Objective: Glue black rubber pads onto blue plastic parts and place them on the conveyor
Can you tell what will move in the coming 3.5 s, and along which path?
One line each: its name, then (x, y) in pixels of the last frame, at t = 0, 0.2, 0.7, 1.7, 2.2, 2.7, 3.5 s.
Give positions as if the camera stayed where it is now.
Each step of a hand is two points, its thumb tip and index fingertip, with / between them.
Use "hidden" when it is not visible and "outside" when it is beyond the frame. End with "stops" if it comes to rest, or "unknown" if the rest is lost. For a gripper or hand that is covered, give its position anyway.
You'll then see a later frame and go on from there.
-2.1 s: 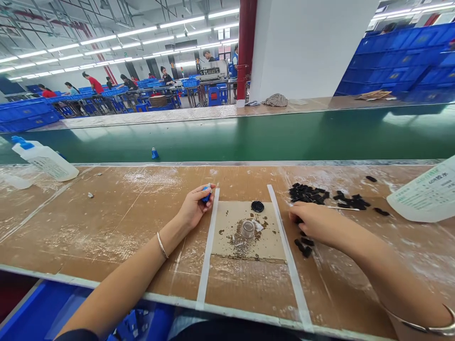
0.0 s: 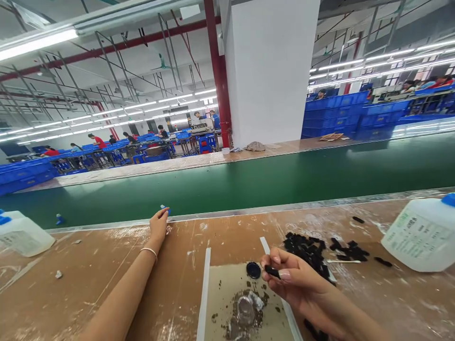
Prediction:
blue plastic part: (166, 210) (188, 238) (209, 280) (222, 317) (221, 320) (211, 311) outside
black rubber pad: (272, 272) (259, 289) (252, 309) (250, 304) (247, 310) (203, 316) (135, 326)
left hand: (175, 207)/(176, 207) (190, 234)/(187, 227) (218, 280)/(219, 261) (236, 323)/(237, 292) (237, 324)/(238, 294) (231, 308)/(230, 286) outside/(131, 311)
right hand: (280, 275)/(278, 265) (265, 299)/(270, 289) (263, 313)/(245, 297) (255, 310)/(251, 280) (254, 315)/(247, 292) (248, 324)/(230, 307) (323, 304)/(316, 304)

